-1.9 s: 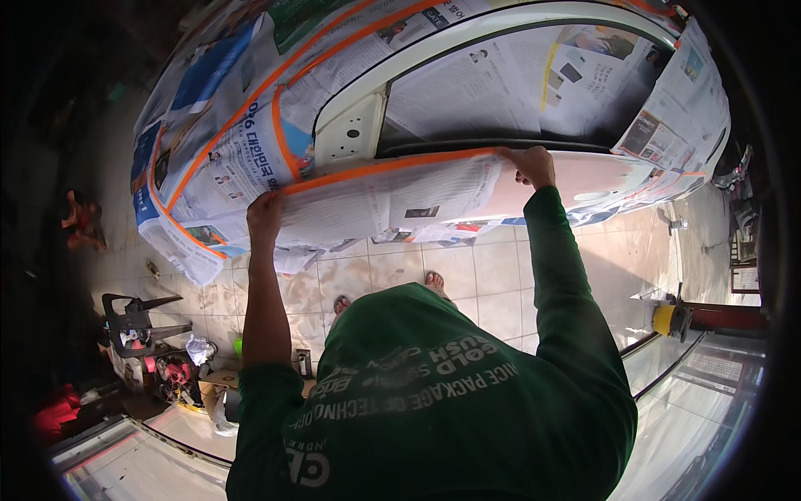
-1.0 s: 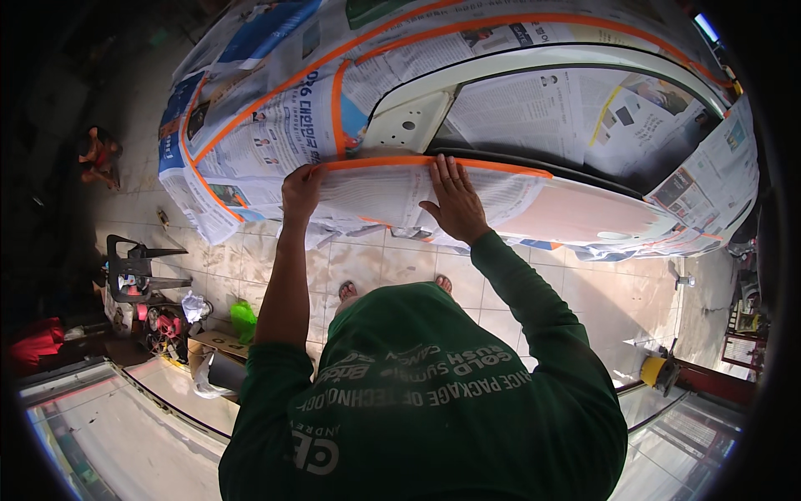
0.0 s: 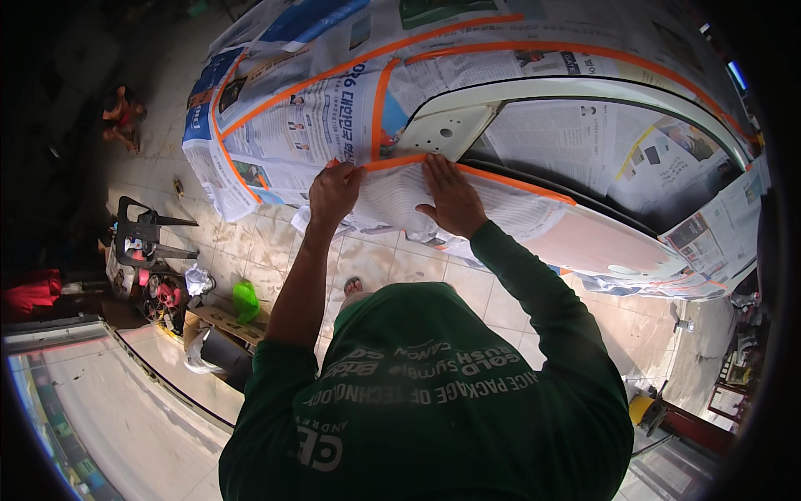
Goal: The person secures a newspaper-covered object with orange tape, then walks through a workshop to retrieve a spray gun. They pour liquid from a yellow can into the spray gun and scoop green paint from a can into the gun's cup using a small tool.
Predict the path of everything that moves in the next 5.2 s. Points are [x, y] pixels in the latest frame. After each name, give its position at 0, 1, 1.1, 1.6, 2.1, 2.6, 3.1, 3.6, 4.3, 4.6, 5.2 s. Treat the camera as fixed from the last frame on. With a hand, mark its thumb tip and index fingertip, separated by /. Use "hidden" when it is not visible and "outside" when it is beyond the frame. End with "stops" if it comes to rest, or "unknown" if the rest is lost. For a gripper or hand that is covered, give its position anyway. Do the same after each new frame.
newspaper sheet with blue infographic: [438, 203] [441, 210] [439, 207] [436, 215] [436, 208] [428, 208] [417, 208] [416, 199] [461, 83] [470, 86] [471, 91]
orange tape roll: [333, 167] [333, 154] [329, 150] [321, 216] [317, 263] [330, 276] [345, 251] [342, 194] [339, 77] [422, 112] [466, 146]
left hand: [363, 171]/[353, 178] [364, 162]/[355, 168] [360, 158]/[351, 164] [361, 149]/[346, 156] [339, 237]/[336, 244] [351, 254]/[343, 241] [362, 236]/[359, 232] [307, 124]/[337, 112] [396, 88]/[386, 55] [422, 125]/[432, 64] [450, 155]/[496, 89]
right hand: [420, 208]/[429, 164] [374, 176]/[405, 148] [367, 178]/[401, 149] [365, 187]/[400, 149] [444, 214]/[456, 172] [559, 210]/[578, 193] [449, 276]/[444, 281] [551, 249]/[534, 224] [578, 88]/[589, 55] [533, 82]/[565, 50] [480, 140]/[476, 136]

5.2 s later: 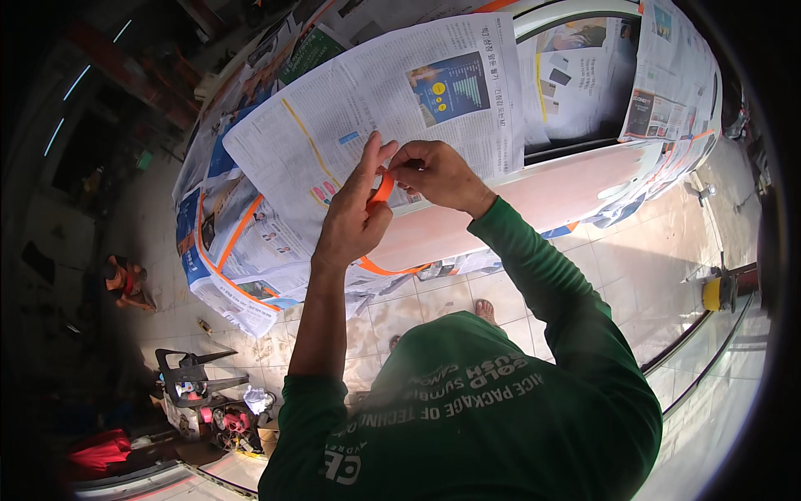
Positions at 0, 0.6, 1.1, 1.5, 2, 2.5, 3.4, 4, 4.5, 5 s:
orange tape roll: [380, 190] [368, 179] [366, 117] [357, 118] [349, 105] [331, 96] [387, 255] [403, 298] [367, 346] [377, 349]
short strip of orange tape: hidden hidden hidden hidden hidden hidden hidden hidden [448, 73] outside
left hand: [376, 204]/[373, 135] [363, 191]/[374, 122] [368, 134]/[343, 86] [351, 98]/[353, 80] [354, 87]/[369, 70] [340, 77]/[350, 72] [385, 263]/[378, 238] [401, 289]/[402, 289] [362, 329]/[363, 329] [373, 335]/[374, 335]
right hand: [394, 177]/[391, 175] [383, 160]/[380, 162] [387, 88]/[397, 80] [376, 43]/[383, 36] [384, 34]/[384, 25] [361, 48]/[370, 38] [391, 246]/[398, 253] [422, 293]/[426, 293] [445, 80]/[450, 68] [476, 8]/[479, 0]

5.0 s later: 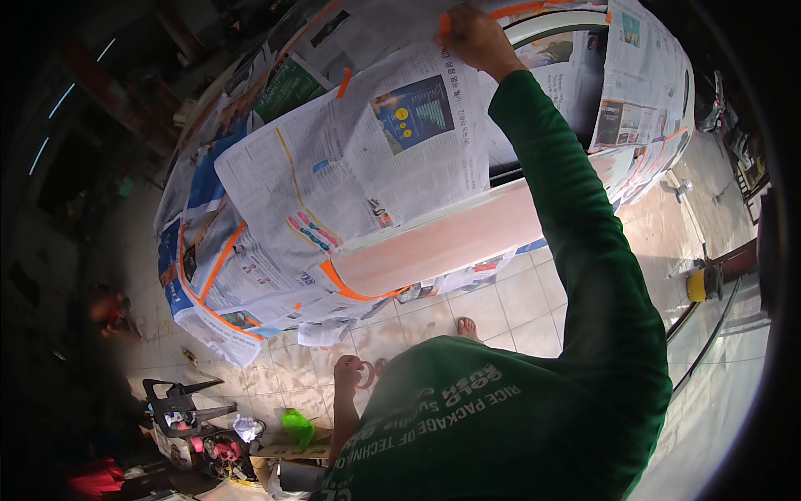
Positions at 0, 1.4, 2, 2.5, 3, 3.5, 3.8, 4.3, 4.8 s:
orange tape roll: [362, 373] hidden hidden hidden hidden hidden hidden [266, 405] [165, 279]
left hand: [357, 360]/[358, 360] [337, 376]/[339, 382] [358, 361]/[357, 366] [399, 352]/[397, 356] [394, 383]/[395, 384] [360, 416]/[363, 418] [322, 432]/[331, 434] [266, 402]/[244, 398] [253, 412]/[257, 412]
right hand: [442, 36]/[446, 27] [532, 201]/[527, 206] [548, 206]/[531, 217] [527, 214]/[504, 219] [457, 227]/[449, 237] [400, 251]/[388, 256] [377, 272]/[372, 275] [267, 391]/[271, 385] [171, 288]/[170, 280]

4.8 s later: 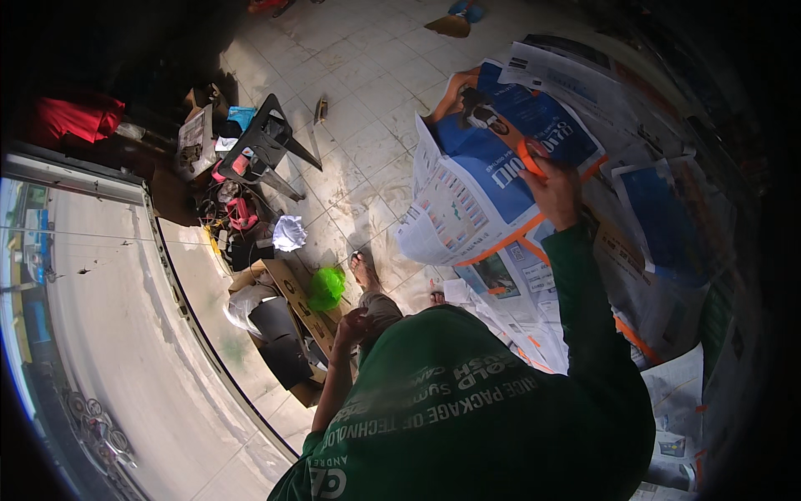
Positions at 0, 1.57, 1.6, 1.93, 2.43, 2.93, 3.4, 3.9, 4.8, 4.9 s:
left hand: [369, 315]/[365, 307] [316, 103]/[315, 102] [320, 104]/[319, 101] [295, 71]/[295, 75] [309, 35]/[310, 40] [319, 14]/[320, 16] outside outside outside outside
right hand: [525, 178]/[534, 171] [390, 84]/[397, 85] [400, 92]/[409, 93] [412, 96]/[418, 104] [398, 77]/[401, 83] outside outside outside outside outside

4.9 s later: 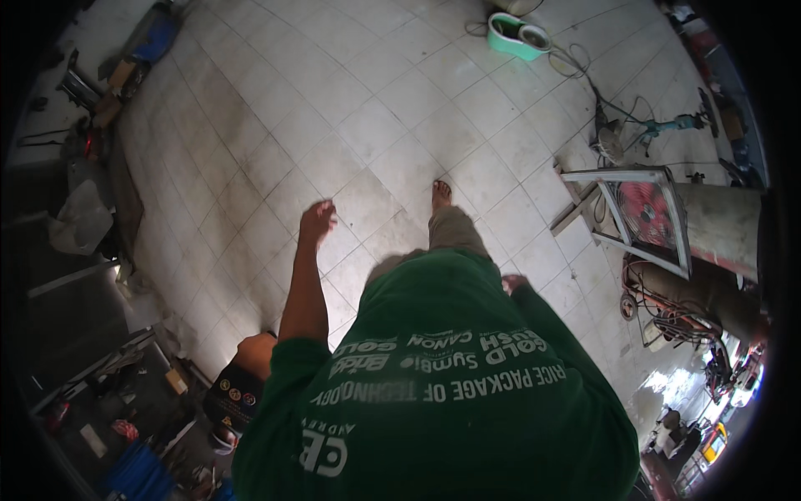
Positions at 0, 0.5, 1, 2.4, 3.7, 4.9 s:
left hand: [332, 205]/[334, 201] [322, 260]/[326, 258] [272, 40]/[274, 42] [301, 35]/[303, 40] [267, 30]/[268, 35] outside
right hand: [499, 278]/[496, 280] [496, 133]/[497, 136] [444, 155]/[449, 159] [408, 97]/[416, 107] [375, 54]/[377, 62] outside

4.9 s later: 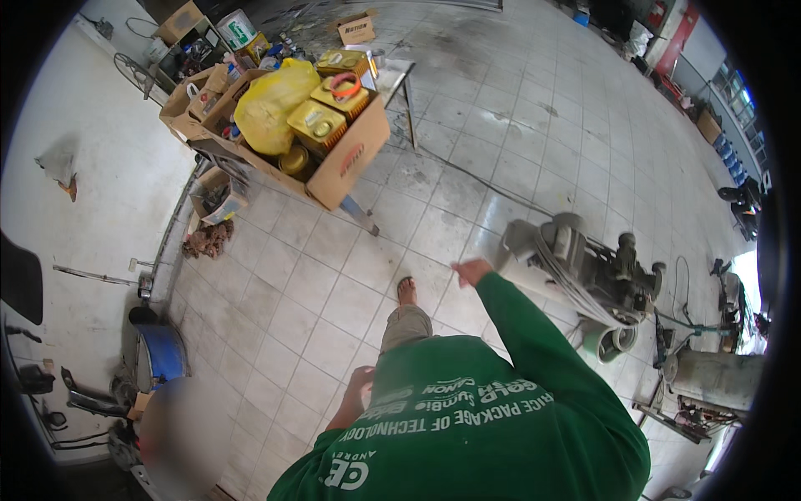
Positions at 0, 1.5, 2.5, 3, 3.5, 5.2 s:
left hand: [379, 368]/[382, 369] [440, 91]/[437, 96] [424, 48]/[424, 51] [361, 9]/[361, 13] [346, 23]/[347, 24] [284, 11]/[285, 12]
right hand: [457, 269]/[466, 285] [521, 104]/[526, 109] [464, 18]/[469, 20] [444, 18]/[448, 17] [377, 3]/[383, 5] outside

